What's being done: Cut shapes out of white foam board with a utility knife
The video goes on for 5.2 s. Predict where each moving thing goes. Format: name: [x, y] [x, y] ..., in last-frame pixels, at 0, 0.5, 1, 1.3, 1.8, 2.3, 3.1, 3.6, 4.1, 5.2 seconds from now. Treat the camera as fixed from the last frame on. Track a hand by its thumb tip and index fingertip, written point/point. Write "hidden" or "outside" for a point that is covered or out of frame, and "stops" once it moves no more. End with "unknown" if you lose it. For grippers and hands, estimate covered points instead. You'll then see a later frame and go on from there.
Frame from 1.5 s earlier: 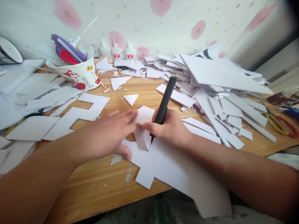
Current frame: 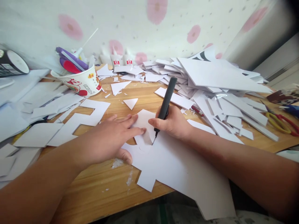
black utility knife: [165, 107] [168, 101] [169, 97] [169, 93] [171, 87] [171, 85] [180, 69] [164, 97] stops
large white foam board sheet: [178, 166] [178, 166] [178, 166] [178, 166] [178, 166] [178, 166] [178, 166] [178, 166] [176, 157] [159, 145]
left hand: [130, 160]/[143, 133] [130, 160]/[142, 132] [131, 160]/[142, 132] [131, 161]/[141, 133] [130, 161]/[142, 133] [128, 160]/[142, 133] [128, 161]/[142, 131] [132, 134]/[139, 129] [134, 132]/[136, 124] [122, 100]/[121, 93]
right hand: [149, 121]/[157, 122] [151, 114]/[155, 113] [153, 109]/[152, 104] [154, 107]/[152, 99] [158, 100]/[162, 99] [158, 98]/[163, 97] [165, 91]/[170, 92] [179, 97]/[182, 95] [192, 129]/[187, 125] [184, 98]/[187, 104]

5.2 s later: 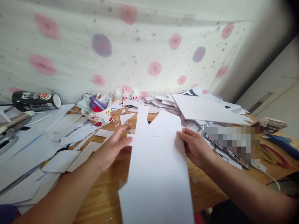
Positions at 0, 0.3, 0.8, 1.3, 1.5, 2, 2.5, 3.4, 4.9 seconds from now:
black utility knife: [161, 132] [161, 132] [161, 132] [164, 129] [167, 130] [207, 157] [185, 167] [178, 166] [191, 181]
large white foam board sheet: [156, 171] [129, 172] [140, 194] [146, 185] [139, 191] [127, 200] stops
left hand: [132, 135]/[131, 128] [128, 136]/[125, 127] [141, 164]/[141, 147] [143, 163]/[141, 146] [138, 163]/[142, 143] [138, 172]/[147, 168] [139, 173]/[151, 169] [138, 171]/[151, 168] [143, 169]/[154, 165]
right hand: [175, 133]/[179, 137] [179, 160]/[176, 159] [163, 139]/[165, 134] [162, 136]/[165, 132] [164, 135]/[165, 130] [186, 157]/[188, 151] [163, 164]/[168, 161] [163, 166]/[166, 163] [173, 182]/[163, 170]

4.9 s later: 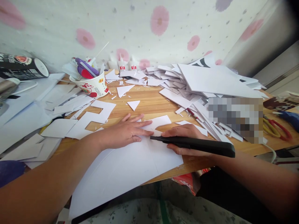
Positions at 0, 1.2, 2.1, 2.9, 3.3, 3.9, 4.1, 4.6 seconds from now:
black utility knife: [194, 144] [199, 147] [224, 156] [291, 144] [201, 152] [228, 121] [221, 110] [235, 109]
large white foam board sheet: [125, 165] [125, 165] [125, 165] [125, 165] [134, 157] outside [180, 221] outside
left hand: [141, 138]/[152, 135] [139, 138]/[151, 136] [140, 138]/[150, 135] [142, 134]/[147, 123] [148, 136]/[143, 121] [135, 129]/[107, 133] [138, 140]/[131, 132] [147, 167]/[152, 149]
right hand: [170, 148]/[160, 138] [177, 151]/[166, 144] [200, 157]/[187, 151] [256, 161]/[249, 160] [189, 165]/[194, 168] [208, 129]/[194, 118] [200, 123]/[205, 125] [213, 131]/[196, 115]

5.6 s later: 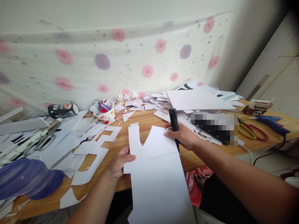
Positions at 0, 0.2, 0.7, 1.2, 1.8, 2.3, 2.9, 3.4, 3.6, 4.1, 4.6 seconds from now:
black utility knife: [175, 128] [174, 133] [179, 136] [177, 133] [174, 136] [175, 134] [172, 131] [187, 123] [201, 117] [190, 125] [167, 131]
large white foam board sheet: [158, 180] [157, 180] [160, 181] [156, 179] [156, 181] [156, 183] [157, 183] [155, 178] [147, 178] [139, 170] [137, 177]
left hand: [137, 158]/[142, 151] [136, 157]/[140, 151] [138, 158]/[143, 148] [135, 153]/[140, 141] [139, 151]/[142, 141] [139, 151]/[142, 142] [139, 151]/[142, 142] [139, 145]/[138, 146] [145, 138]/[141, 139] [141, 135]/[144, 132] [142, 148]/[148, 146]
right hand: [164, 136]/[164, 129] [164, 137]/[168, 136] [167, 139]/[175, 137] [165, 139]/[173, 137] [162, 139]/[170, 138] [163, 140]/[171, 139] [163, 140]/[170, 138] [175, 124]/[178, 130] [191, 114]/[187, 122] [169, 127]/[173, 125] [152, 130]/[155, 128]

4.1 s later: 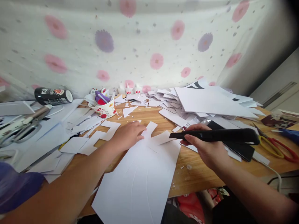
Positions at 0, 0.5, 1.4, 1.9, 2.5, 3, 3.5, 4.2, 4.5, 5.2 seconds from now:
black utility knife: [215, 136] [179, 138] [172, 164] [173, 168] [180, 172] [186, 175] [211, 165] [194, 156] [207, 150] [198, 137]
large white foam board sheet: [139, 182] [135, 192] [135, 192] [135, 192] [135, 192] [135, 192] [135, 192] [135, 187] [126, 189] [126, 183]
small curved white foam offcut: hidden hidden hidden hidden hidden hidden [167, 154] [165, 156] [164, 155] [168, 144]
left hand: [144, 137]/[147, 134] [144, 153]/[152, 152] [144, 157]/[150, 155] [148, 155]/[149, 153] [142, 155]/[147, 155] [139, 156]/[147, 156] unknown
right hand: [184, 134]/[188, 131] [160, 134]/[162, 131] [154, 152]/[153, 148] [156, 155]/[155, 155] [161, 160]/[159, 158] [166, 164]/[162, 160] [181, 161]/[178, 153] [176, 146]/[175, 136] [175, 141]/[180, 126] [172, 134]/[176, 126]

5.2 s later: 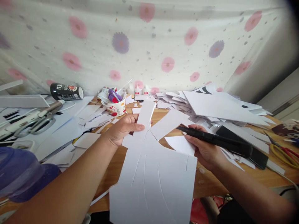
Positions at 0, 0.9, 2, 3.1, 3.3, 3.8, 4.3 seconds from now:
black utility knife: [215, 139] [202, 142] [189, 178] [187, 160] [188, 160] [186, 155] [195, 172]
large white foam board sheet: [152, 177] [161, 177] [169, 178] [172, 180] [173, 180] [173, 179] [169, 171]
small curved white foam offcut: [182, 145] hidden [192, 139] stops
left hand: [147, 128]/[149, 124] [156, 131]/[155, 126] [162, 131]/[160, 128] [161, 130]/[157, 129] [162, 130]/[158, 129] [164, 134]/[160, 130] [152, 129]/[147, 123]
right hand: [187, 135]/[190, 127] [174, 150]/[175, 136] [181, 165]/[175, 161] [178, 147]/[183, 137] [177, 146]/[184, 137] [176, 143]/[183, 135] [182, 163]/[181, 150]

